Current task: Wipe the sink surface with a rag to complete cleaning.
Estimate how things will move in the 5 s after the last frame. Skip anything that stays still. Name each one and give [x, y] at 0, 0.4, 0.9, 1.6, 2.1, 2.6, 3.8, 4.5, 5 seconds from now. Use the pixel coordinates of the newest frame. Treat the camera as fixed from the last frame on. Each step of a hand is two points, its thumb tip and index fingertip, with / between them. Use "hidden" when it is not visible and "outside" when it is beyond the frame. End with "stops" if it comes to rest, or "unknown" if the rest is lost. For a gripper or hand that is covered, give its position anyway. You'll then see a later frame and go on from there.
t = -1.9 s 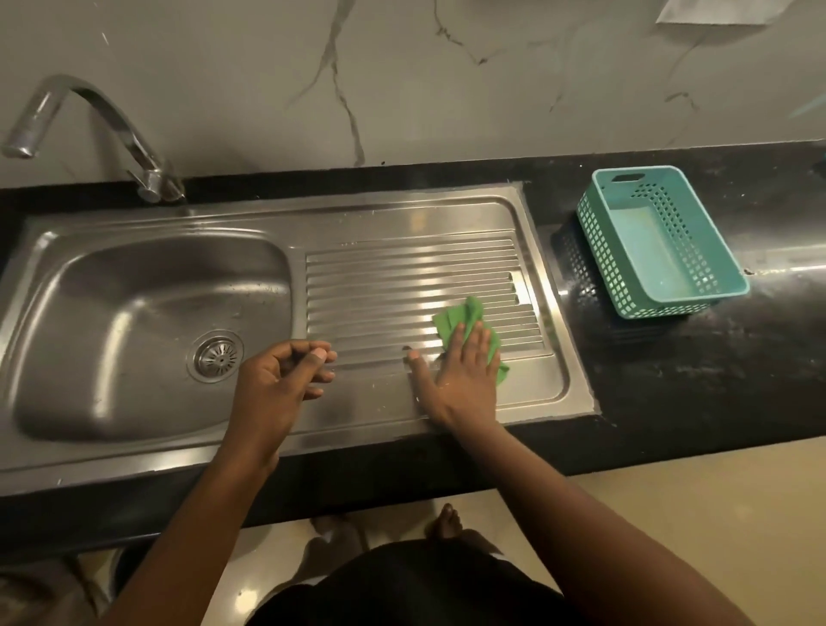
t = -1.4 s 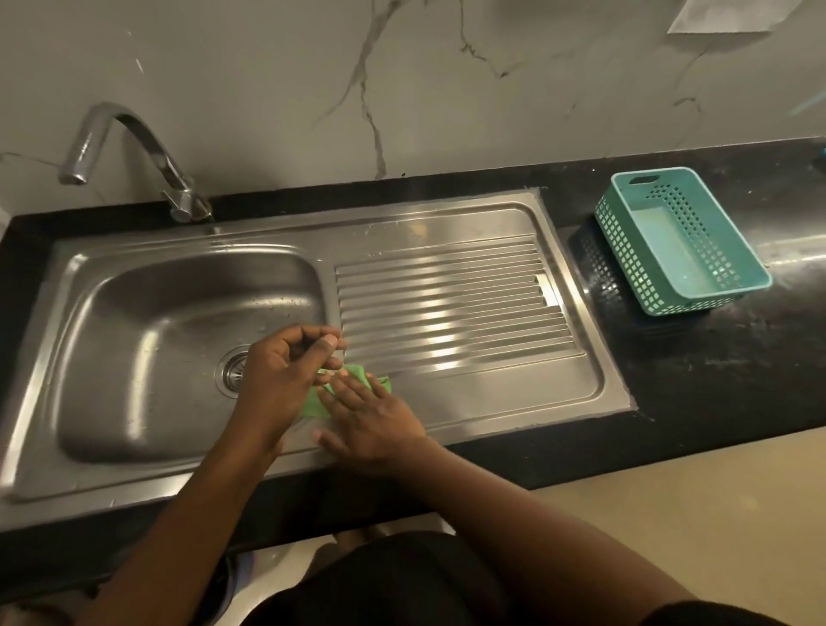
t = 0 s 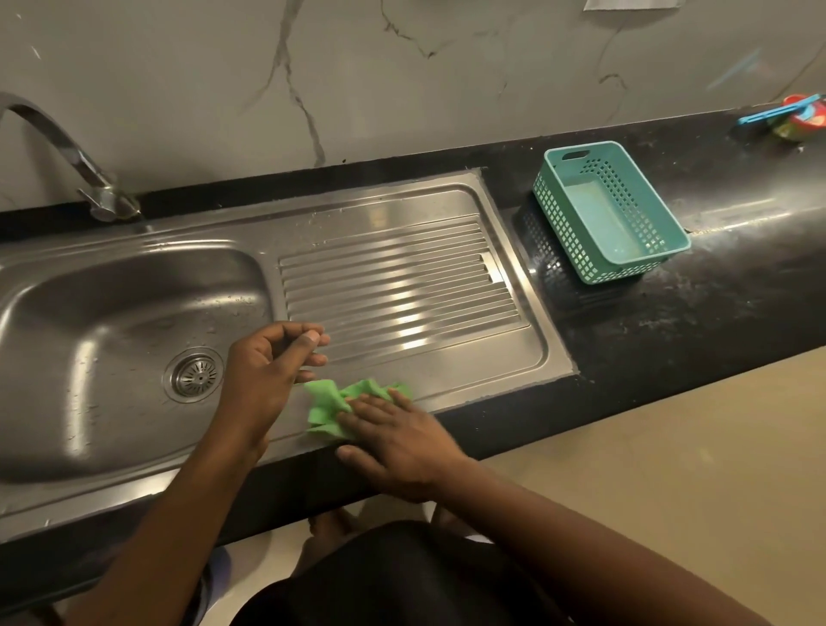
green cleaning rag: [348, 405] [529, 334] [499, 355] [386, 312] [335, 291] [378, 293] [457, 221] [240, 264] [447, 197]
left hand: [308, 337]/[319, 331] [331, 336]/[341, 332] [284, 333]/[296, 327] [236, 320]/[247, 313] [219, 318]/[231, 313] [223, 303]/[235, 298] [225, 299]/[236, 295] [182, 283]/[189, 279] [205, 283]/[213, 279]
right hand: [345, 446]/[343, 407] [523, 366]/[524, 330] [463, 395]/[487, 354] [371, 354]/[384, 314] [292, 334]/[336, 293] [380, 336]/[382, 299] [425, 240]/[460, 227] [231, 311]/[242, 275] [417, 218]/[448, 210]

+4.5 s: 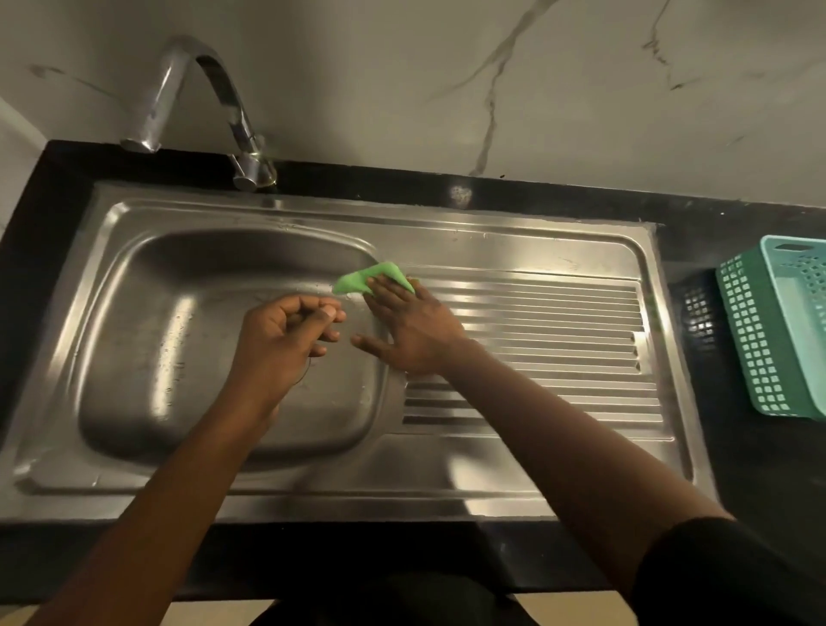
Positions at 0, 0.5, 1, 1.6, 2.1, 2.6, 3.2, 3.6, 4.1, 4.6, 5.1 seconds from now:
green cleaning rag: [373, 279] [620, 260] [405, 226] [617, 239] [607, 260] [588, 239] [434, 230] [438, 240] [619, 252] [429, 224] [365, 213]
left hand: [326, 308]/[335, 305] [346, 310]/[355, 306] [339, 321]/[349, 317] [366, 332]/[376, 328] [367, 324]/[377, 320] [355, 329]/[365, 324] [362, 330]/[371, 327] [378, 339]/[386, 335] [364, 339]/[374, 334] [287, 327]/[300, 323] [225, 332]/[234, 327]
right hand: [355, 335]/[367, 287] [580, 278]/[608, 268] [340, 258]/[391, 230] [594, 268]/[605, 259] [641, 254]/[659, 230] [551, 252]/[588, 246] [416, 266]/[430, 228] [471, 231]/[451, 239] [598, 267]/[597, 274] [405, 261]/[414, 238] [390, 201]/[382, 212]

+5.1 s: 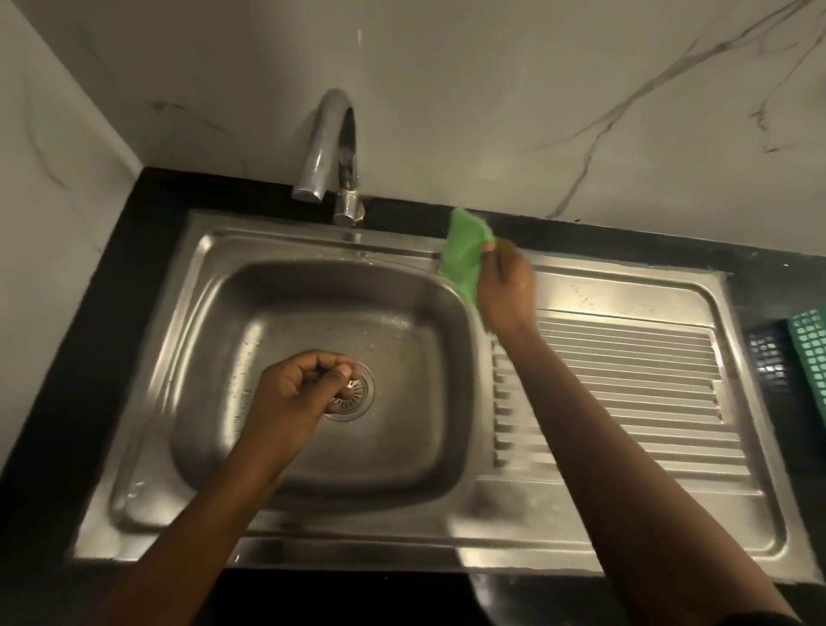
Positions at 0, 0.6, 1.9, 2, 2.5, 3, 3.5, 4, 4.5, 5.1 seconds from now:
green cleaning rag: [466, 254] [367, 245] [165, 472] [173, 486] [301, 533] [479, 549] [526, 539] [519, 512] [382, 525] [315, 327]
left hand: [340, 371]/[352, 366] [250, 379]/[262, 372] [71, 418]/[92, 404] [71, 422]/[95, 408] [118, 441]/[136, 428] [215, 470]/[233, 461] [249, 507]/[266, 486] [213, 490]/[230, 475] [170, 430]/[184, 423] [123, 397]/[139, 390]
right hand: [495, 245]/[481, 254] [358, 294]/[353, 251] [158, 516]/[109, 488] [155, 536]/[105, 511] [339, 572]/[278, 543] [517, 560]/[474, 549] [553, 522]/[522, 521] [500, 549]/[515, 503] [364, 551]/[347, 528] [317, 344]/[315, 321]

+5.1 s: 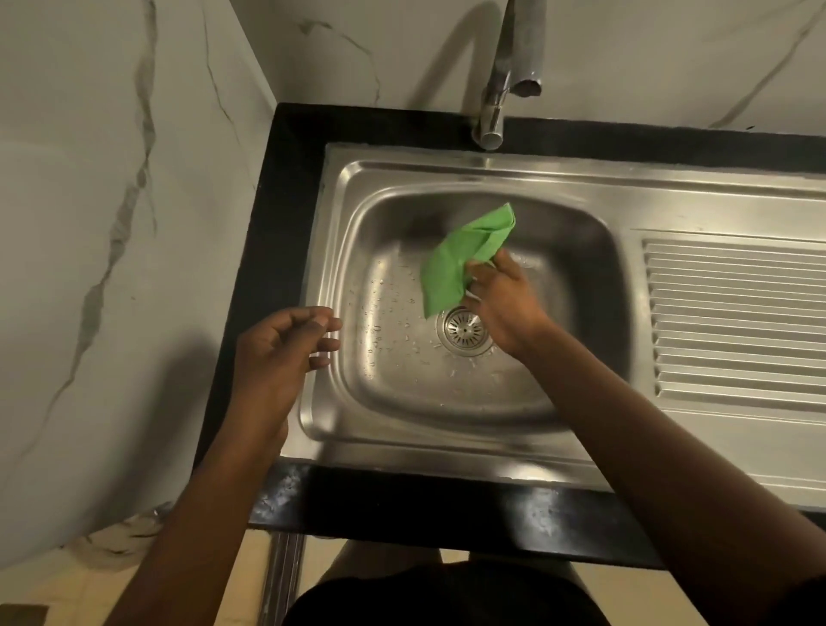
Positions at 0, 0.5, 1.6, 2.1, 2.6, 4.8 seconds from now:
green cleaning rag: [462, 256] [375, 238] [433, 406] [499, 330] [561, 257] [379, 240]
left hand: [316, 316]/[327, 310] [301, 309]/[313, 302] [332, 282]/[346, 274] [337, 298]/[351, 290] [355, 322]/[369, 312] [347, 296]/[363, 288]
right hand: [466, 273]/[461, 250] [383, 211]/[364, 228] [427, 408]/[444, 428] unknown

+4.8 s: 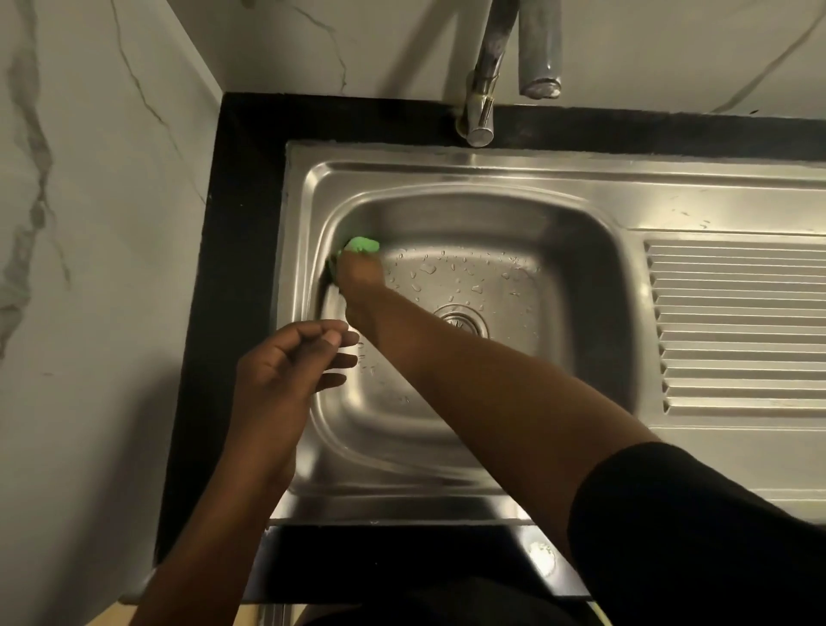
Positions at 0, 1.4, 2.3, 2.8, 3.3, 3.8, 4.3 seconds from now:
green cleaning rag: [356, 252] [503, 263] [395, 390] [518, 369] [500, 276] [479, 406] [477, 291]
left hand: [324, 335]/[343, 327] [306, 338]/[323, 327] [309, 340]/[324, 329] [311, 351]/[327, 340] [305, 359]/[324, 349] [320, 351]/[337, 340] [305, 348]/[322, 339]
right hand: [336, 260]/[324, 267] [494, 284]/[498, 269] [418, 410]/[410, 417] [532, 372]/[526, 376] [517, 295]/[501, 280] [506, 414]/[500, 404] [478, 288]/[468, 276]

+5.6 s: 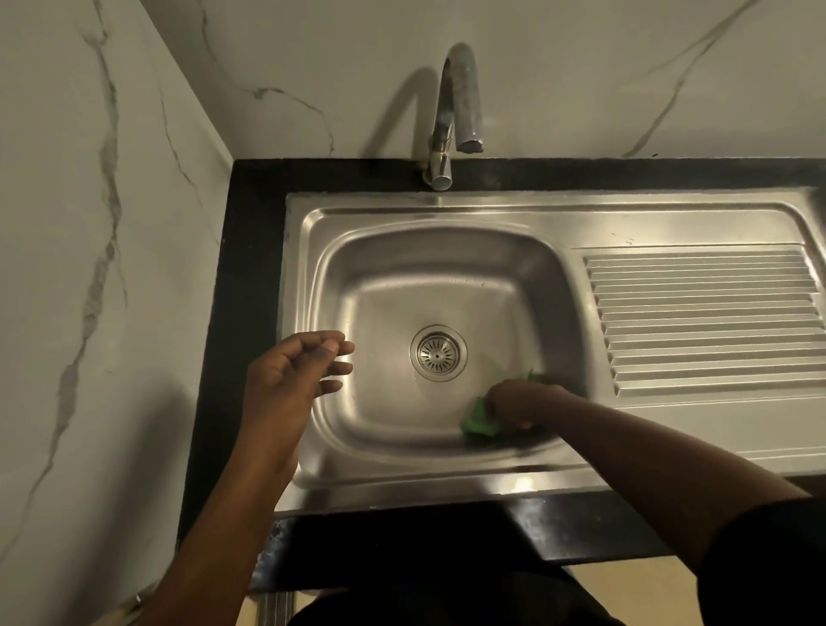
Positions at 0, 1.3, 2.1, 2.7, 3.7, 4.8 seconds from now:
green cleaning rag: [488, 414] [400, 377] [518, 391] [757, 489] outside outside
left hand: [325, 346]/[339, 339] [339, 370]/[354, 362] [497, 393]/[488, 367] [737, 471]/[736, 429] outside outside
right hand: [497, 420]/[494, 416] [378, 399]/[359, 387] [529, 378]/[504, 363] [791, 502]/[758, 463] outside outside

